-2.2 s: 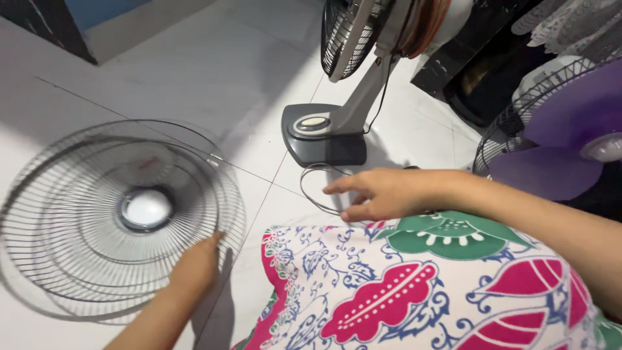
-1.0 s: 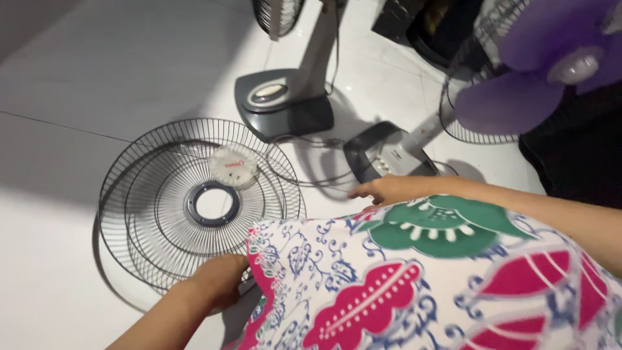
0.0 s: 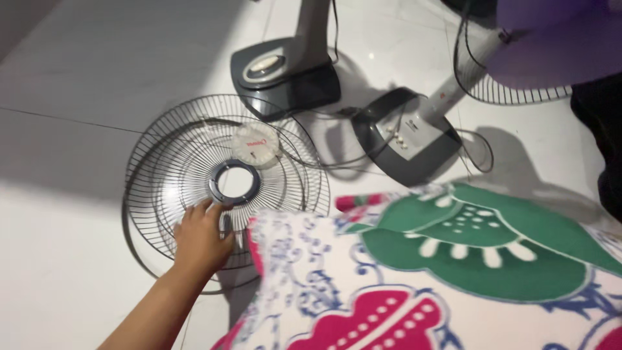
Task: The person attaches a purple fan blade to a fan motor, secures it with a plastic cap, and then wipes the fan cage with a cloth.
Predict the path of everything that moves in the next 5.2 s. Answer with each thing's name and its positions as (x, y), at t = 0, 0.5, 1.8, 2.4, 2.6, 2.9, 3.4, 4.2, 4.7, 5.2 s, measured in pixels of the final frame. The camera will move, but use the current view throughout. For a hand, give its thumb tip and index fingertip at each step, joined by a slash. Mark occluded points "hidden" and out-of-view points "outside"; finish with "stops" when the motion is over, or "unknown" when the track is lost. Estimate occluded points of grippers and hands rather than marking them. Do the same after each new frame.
black wire fan cage: (231, 183) (253, 178) (275, 189) (235, 163) (254, 172) (289, 183) (294, 177) stops
thin grey fan rim ring: (214, 206) (270, 171) stops
round white cap with red logo: (257, 145) (278, 148) (278, 148) (278, 148) (274, 145) (314, 155) (318, 152) stops
red and black screwdriver: hidden hidden hidden (390, 221) (361, 185) (335, 173) (357, 171) (390, 191) stops
left hand: (234, 233)/(229, 206) (324, 216)/(324, 203) (322, 255)/(341, 240) (287, 229)/(303, 197) (303, 240)/(322, 212) (334, 256)/(354, 230) (277, 207)/(288, 195) (272, 209)/(286, 195) (272, 207)/(288, 191) (280, 202)/(290, 188)
right hand: (420, 233)/(412, 217) (438, 258)/(435, 243) (481, 276)/(477, 266) (391, 212)/(382, 207) (359, 174)/(348, 175) (323, 175)/(323, 168) (351, 173)/(354, 161) (385, 185)/(396, 171) (313, 160)/(308, 149) (318, 167)/(313, 162)

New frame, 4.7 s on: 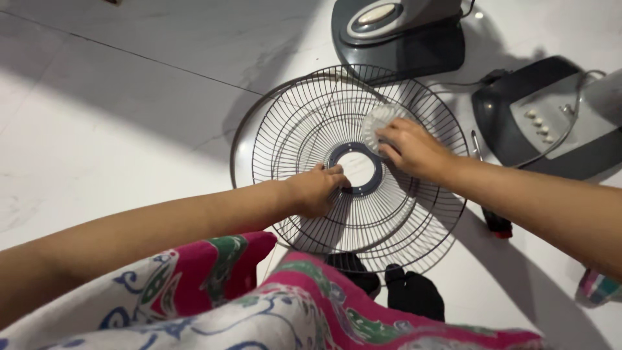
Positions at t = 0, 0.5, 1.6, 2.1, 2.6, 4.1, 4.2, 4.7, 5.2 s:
black wire fan cage: (357, 169) (358, 171) (358, 167) (344, 162) (349, 163) (344, 134) (338, 135) (330, 128) (351, 148)
round white cap with red logo: (387, 129) (392, 130) (394, 126) (381, 131) (373, 143) (346, 152) stops
colorful plaid cloth: (598, 284) (598, 284) (598, 284) (598, 284) (598, 284) (598, 284) (598, 284) (598, 284) (621, 268)
left hand: (325, 205)/(346, 185) (334, 202)/(349, 183) (282, 135)/(259, 146) (258, 127)/(261, 149) (264, 123)/(264, 147) (244, 118)/(254, 143) (242, 118)/(250, 143) (233, 120)/(245, 144) (261, 127)/(269, 150)
right hand: (382, 149)/(376, 133) (388, 158)/(382, 151) (406, 142)/(418, 112) (403, 139)/(407, 116) (395, 145)/(399, 124) (465, 103)/(422, 120) (454, 110)/(421, 125) (564, 192)/(598, 189) (602, 241)/(618, 240)

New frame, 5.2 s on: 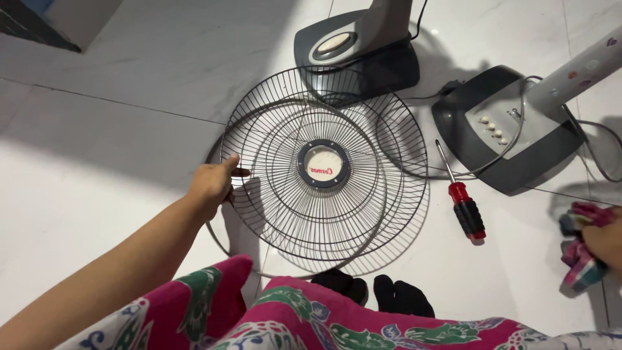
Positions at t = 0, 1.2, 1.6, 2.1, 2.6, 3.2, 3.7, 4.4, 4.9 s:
black wire fan cage: (325, 163) (404, 154) (396, 140) (381, 125) (410, 104) (433, 134) (443, 139) (438, 149) (441, 183)
colorful plaid cloth: (586, 245) (509, 193) (518, 169) (496, 49) (357, 116) (385, 118) (489, 47) (441, 34) (446, 48)
left hand: (235, 154)/(246, 175) (278, 123)/(313, 149) (304, 148)/(314, 128) (301, 151)/(305, 120) (326, 135)/(348, 124) (338, 165)/(346, 108) (343, 170)/(339, 110) (342, 170)/(342, 117) (347, 174)/(356, 125)
right hand: (573, 222)/(587, 219) (517, 169)/(513, 166) (522, 143)/(530, 144) (452, 80)/(469, 52) (367, 166)/(348, 134) (378, 159)/(376, 120) (443, 111)/(446, 81) (415, 68)/(417, 5) (414, 82)/(418, 37)

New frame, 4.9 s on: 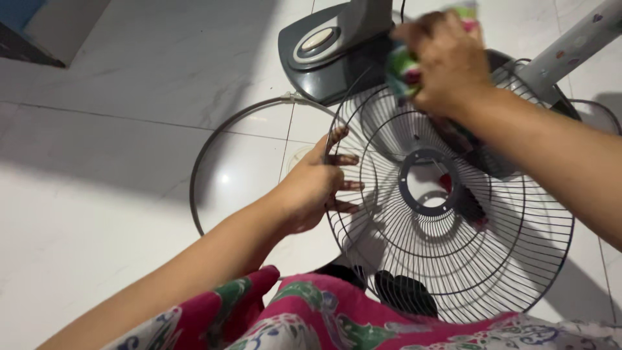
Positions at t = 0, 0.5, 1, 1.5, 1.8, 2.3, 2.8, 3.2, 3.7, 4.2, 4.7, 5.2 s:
black wire fan cage: (435, 183) (409, 169) (421, 178) (412, 141) (381, 110) (362, 104) (386, 118) (396, 114) (416, 127) (421, 138) (411, 154) (396, 122)
colorful plaid cloth: (423, 63) (510, 114) (513, 116) (502, 96) (486, 135) (434, 165) (429, 113) (357, 170) (463, 79) (343, 158) (390, 85) (377, 181)
left hand: (341, 181)/(347, 130) (320, 154)/(337, 122) (323, 144)/(346, 120) (303, 150)/(321, 118) (292, 137)/(293, 111) (304, 136)/(299, 123) (309, 144)/(304, 122) (309, 143)/(304, 109) (319, 156)/(316, 115) (323, 164)/(329, 157) (319, 152)/(325, 106) (313, 136)/(308, 99)
right hand: (402, 81)/(402, 37) (494, 91)/(494, 70) (497, 97)/(524, 55) (478, 67)/(518, 20) (480, 109)/(522, 90) (444, 161)/(483, 126) (431, 143)/(447, 92) (386, 203)/(353, 164) (455, 104)/(468, 68) (355, 180)/(330, 142) (401, 103)/(392, 67) (399, 197)/(379, 170)

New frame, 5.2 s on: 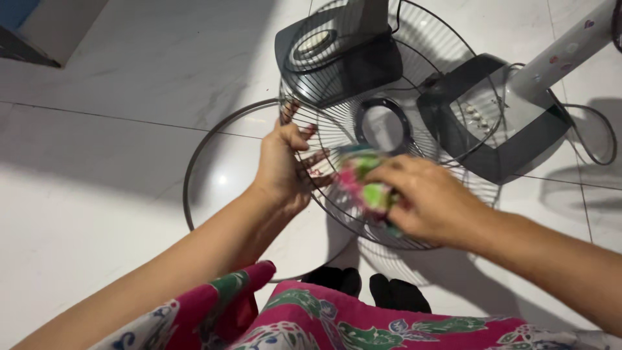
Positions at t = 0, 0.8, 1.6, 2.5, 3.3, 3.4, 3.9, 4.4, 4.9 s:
black wire fan cage: (386, 125) (423, 148) (379, 113) (429, 86) (422, 127) (411, 140) (403, 138) (401, 149) (386, 150)
colorful plaid cloth: (367, 185) (403, 75) (406, 167) (505, 54) (443, 26) (391, 70) (388, 56) (389, 36) (448, 94)
left hand: (302, 141)/(298, 103) (315, 172)/(323, 127) (292, 128)/(291, 97) (302, 38)/(281, 26) (257, 60)/(276, 112) (267, 81)/(292, 126) (266, 95)/(295, 134) (298, 72)/(312, 125) (284, 93)/(299, 140)
right hand: (390, 201)/(369, 174) (409, 58)/(394, 45) (418, 178)/(406, 147) (500, 85)/(493, 36) (455, 77)/(475, 7) (408, 118)/(415, 47) (384, 97)/(402, 38) (410, 18)/(420, 9) (443, 94)/(450, 74)

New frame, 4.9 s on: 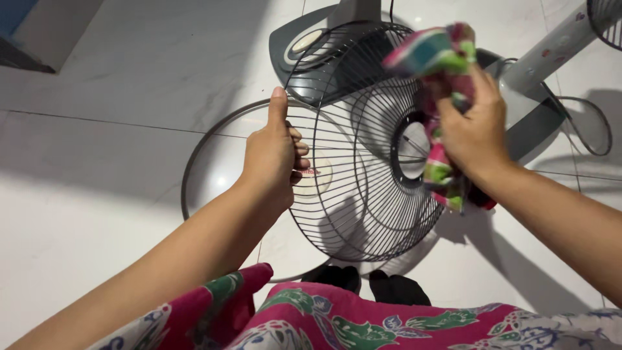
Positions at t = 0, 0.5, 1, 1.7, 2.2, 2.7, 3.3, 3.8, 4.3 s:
black wire fan cage: (381, 144) (371, 120) (359, 84) (385, 106) (387, 120) (373, 136) (355, 103) (370, 107) (371, 109)
colorful plaid cloth: (442, 87) (365, 150) (375, 157) (471, 78) (493, 83) (450, 64) (486, 94) (384, 84) (373, 99)
left hand: (278, 88)/(294, 135) (266, 73)/(294, 104) (233, 92)/(267, 115) (236, 55)/(251, 112) (248, 59)/(267, 122) (292, 47)/(285, 115) (184, 66)/(201, 129) (239, 70)/(263, 127) (244, 82)/(267, 135)
right hand: (438, 88)/(444, 67) (380, 188)/(379, 136) (378, 208)/(375, 161) (469, 86)/(488, 59) (502, 31)/(499, 13) (441, 8)/(453, 2) (484, 93)/(486, 82) (396, 126)/(411, 77) (392, 144)/(394, 93)

